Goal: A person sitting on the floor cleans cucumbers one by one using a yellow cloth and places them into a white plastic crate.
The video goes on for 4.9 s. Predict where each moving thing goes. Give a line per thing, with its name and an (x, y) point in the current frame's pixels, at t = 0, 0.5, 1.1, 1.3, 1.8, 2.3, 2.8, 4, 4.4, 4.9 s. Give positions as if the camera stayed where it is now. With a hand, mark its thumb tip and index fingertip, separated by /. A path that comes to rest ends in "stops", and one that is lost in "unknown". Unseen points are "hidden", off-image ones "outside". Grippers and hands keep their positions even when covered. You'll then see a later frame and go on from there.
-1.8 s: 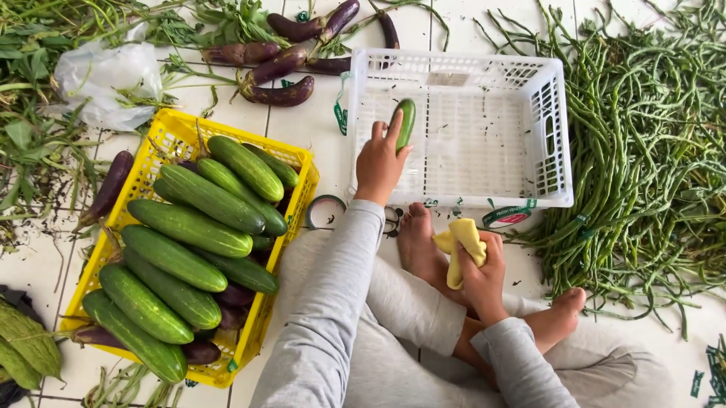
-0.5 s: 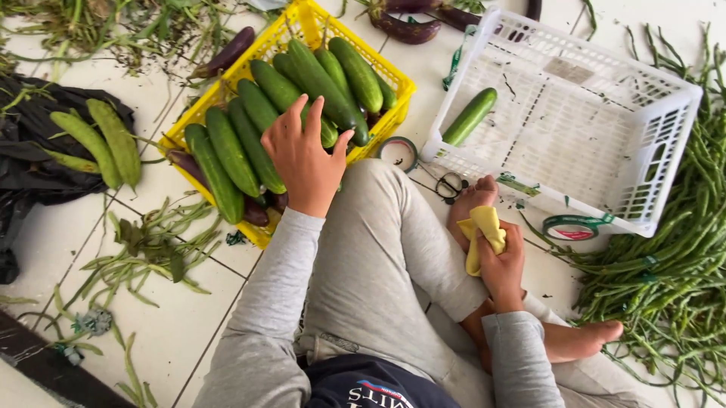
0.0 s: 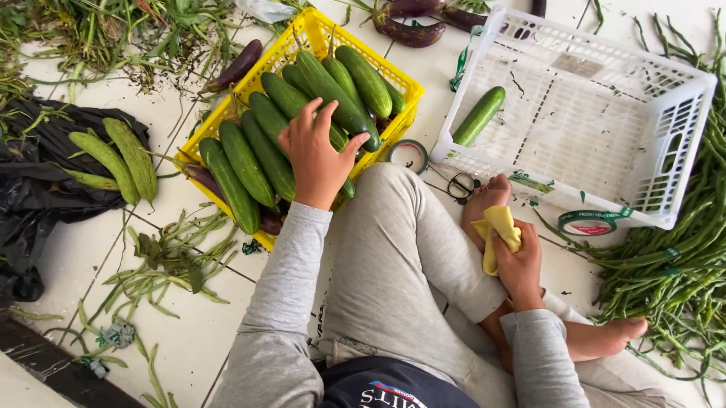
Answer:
dark green cucumber: (332, 93) (332, 93) (554, 245) (535, 226) (578, 264) (575, 271) (557, 244) (547, 238) (560, 220) (555, 180)
yellow cloth: (497, 235) (483, 237) (567, 264) (549, 271) (631, 274) (633, 255) (639, 273) (602, 222) (625, 229) (559, 207)
left hand: (368, 136)/(337, 103) (360, 111)/(340, 80) (588, 214)/(581, 234) (558, 188)/(559, 193) (581, 273)/(566, 242) (566, 287)/(564, 271) (550, 263)/(555, 245) (545, 257)/(537, 237) (560, 234)/(566, 195) (551, 182)/(555, 157)
right hand: (493, 235)/(505, 223) (484, 244)/(499, 217) (548, 263)/(551, 262) (528, 266)/(538, 264) (645, 262)/(633, 269) (614, 260)/(635, 271) (639, 293)/(610, 268) (614, 219)/(635, 225) (656, 236)/(653, 243) (576, 207)/(595, 183)

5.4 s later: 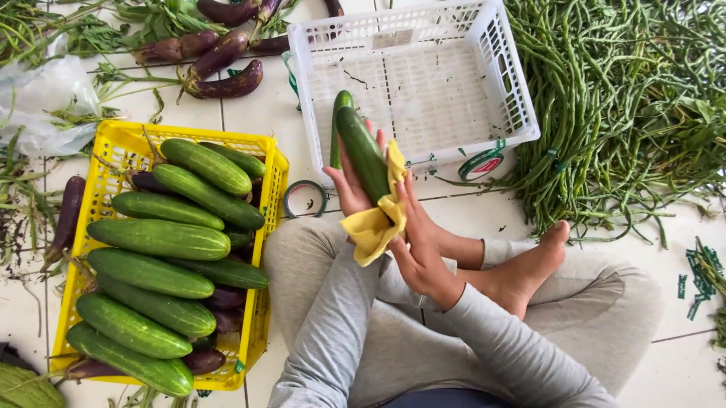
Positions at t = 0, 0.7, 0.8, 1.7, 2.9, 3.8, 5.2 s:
dark green cucumber: (365, 159) (427, 159) (456, 150) (447, 195) (432, 193) (458, 216) (453, 226)
yellow cloth: (378, 220) (410, 207) (439, 184) (441, 192) (468, 200) (491, 203) (490, 212)
left hand: (326, 169)/(344, 128) (377, 165)/(422, 128) (396, 175)/(431, 147) (422, 172)/(405, 177) (411, 165)/(447, 162) (468, 232)/(457, 202) (475, 247)/(460, 207)
right hand: (391, 224)/(398, 175) (423, 203)/(449, 157) (450, 176)/(480, 130) (450, 186)/(476, 143) (498, 176)/(493, 176) (517, 173)/(508, 179) (513, 187)/(508, 188)

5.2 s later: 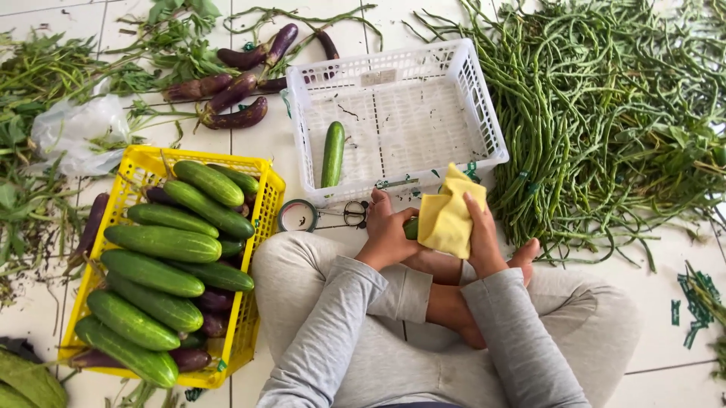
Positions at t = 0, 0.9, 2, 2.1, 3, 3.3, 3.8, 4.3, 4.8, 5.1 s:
dark green cucumber: (415, 228) (404, 196) (396, 191) (387, 189) (412, 186) (398, 207) (378, 201) (362, 177) (385, 200) (387, 188)
yellow cloth: (450, 215) (424, 237) (402, 224) (397, 225) (416, 214) (414, 206) (445, 164) (236, 268) (581, 98) (244, 134)
left hand: (431, 244)/(420, 210) (413, 204)/(410, 195) (390, 197)/(397, 184) (379, 187)/(384, 169) (413, 203)/(411, 174) (414, 195)/(403, 178) (389, 185)/(366, 170) (386, 180)/(366, 168) (390, 178)/(381, 182) (404, 178)/(392, 179)
right hand: (467, 192)/(467, 194) (445, 203)/(430, 223) (400, 231)/(417, 189) (397, 229)/(406, 191) (414, 215)/(424, 179) (410, 216)/(416, 200) (487, 152)/(493, 159) (308, 218)/(306, 210) (570, 91)/(570, 91) (349, 187)/(318, 187)

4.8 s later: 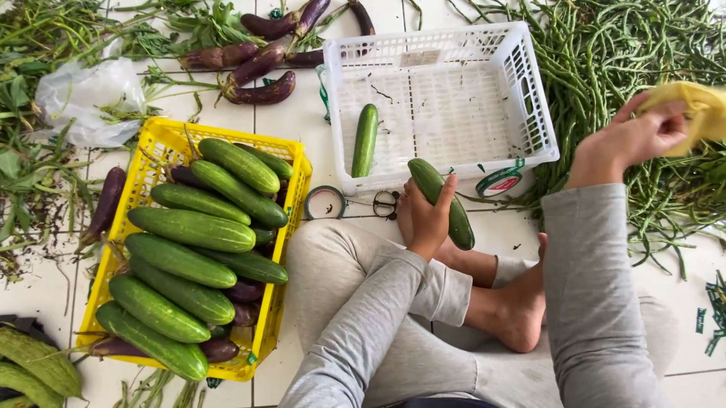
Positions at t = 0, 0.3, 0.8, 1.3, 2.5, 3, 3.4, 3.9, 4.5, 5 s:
dark green cucumber: (442, 204) (440, 189) (445, 202) (443, 194) (436, 183) (442, 205) (441, 204) (440, 210) (450, 212) (452, 218)
yellow cloth: (686, 113) (306, 119) (689, 46) (277, 238) (374, 299) outside (272, 225) outside (294, 288) outside
left hand: (453, 181)/(437, 183) (463, 180)/(446, 178) (459, 176)/(435, 177) (469, 186)/(440, 184) (457, 189)/(439, 185) (457, 185)/(440, 185) (463, 184)/(439, 180) (455, 191)/(438, 183) (469, 198)/(450, 194) (473, 206)/(452, 192)
right hand: (676, 104)/(673, 104) (415, 190)/(380, 186) (655, 95)/(667, 86) (404, 247)/(380, 232) (488, 226)/(468, 231) outside (382, 329)/(374, 325) outside (357, 340)/(337, 324) outside

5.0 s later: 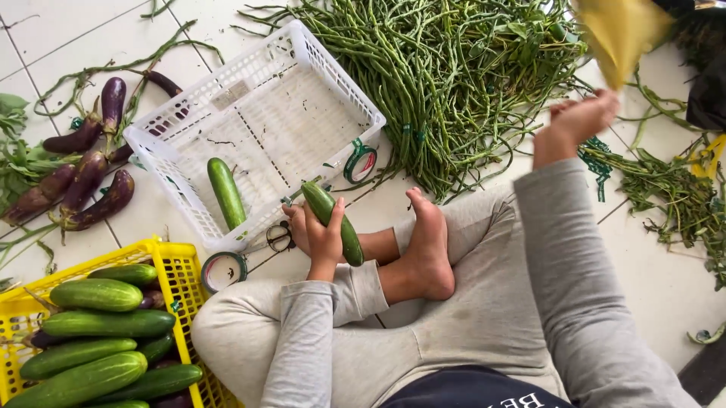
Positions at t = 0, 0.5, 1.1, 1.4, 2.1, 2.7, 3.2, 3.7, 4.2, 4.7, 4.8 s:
dark green cucumber: (334, 222) (333, 200) (344, 222) (345, 220) (351, 221) (313, 218) (343, 211) (375, 203) (386, 212) (419, 251) (425, 258)
yellow cloth: (618, 34) (281, 163) (512, 13) (515, 135) (352, 232) (365, 208) (366, 206) (387, 193) (391, 214) (428, 279) (430, 275)
left hand: (341, 203)/(323, 199) (353, 205)/(320, 201) (355, 199)/(340, 202) (358, 198)/(342, 200) (371, 219)/(368, 212) (310, 195)/(303, 193) (378, 239)/(363, 181) (384, 225)/(371, 189) (385, 232)/(378, 202) (414, 297)/(407, 254) (423, 309)/(414, 260)
right hand: (603, 92)/(600, 87) (315, 241)/(308, 231) (553, 63)/(547, 71) (477, 97)/(473, 107) (347, 263)/(360, 276) (371, 187)/(354, 196) (375, 180)/(376, 184) (414, 175)/(389, 169) (413, 195)/(408, 179) (430, 266)/(443, 218) (434, 266)/(448, 218)

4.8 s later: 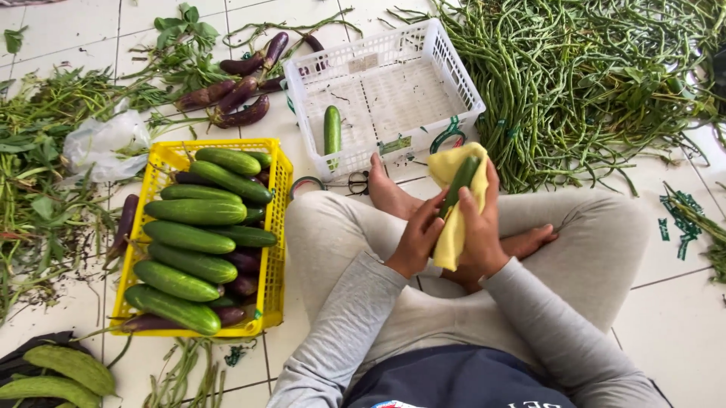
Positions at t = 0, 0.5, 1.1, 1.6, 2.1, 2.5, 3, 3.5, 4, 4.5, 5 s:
dark green cucumber: (458, 188) (515, 210) (560, 120) (459, 81) (409, 62) (395, 52) (390, 61) (386, 49) (379, 78) (369, 92) (370, 94)
yellow cloth: (457, 204) (509, 207) (541, 123) (453, 101) (416, 61) (403, 49) (415, 40) (401, 26) (392, 52) (389, 63) (389, 64)
left hand: (443, 223)/(449, 192) (422, 227)/(422, 196) (393, 213)/(391, 193) (364, 192)/(363, 182) (421, 92)/(398, 41) (396, 84)/(376, 35) (371, 89)/(376, 60) (384, 78)/(383, 71) (377, 92)/(375, 89) (376, 95)/(373, 91) (378, 99)/(373, 94)
right hand: (464, 194)/(487, 163) (529, 193)/(538, 163) (582, 129)/(586, 87) (466, 80)/(464, 52) (426, 33)/(422, 41) (429, 19)/(421, 25) (433, 4)/(428, 17) (398, 14)/(403, 1) (411, 17)/(410, 33) (404, 31)/(406, 41) (400, 30)/(405, 42)

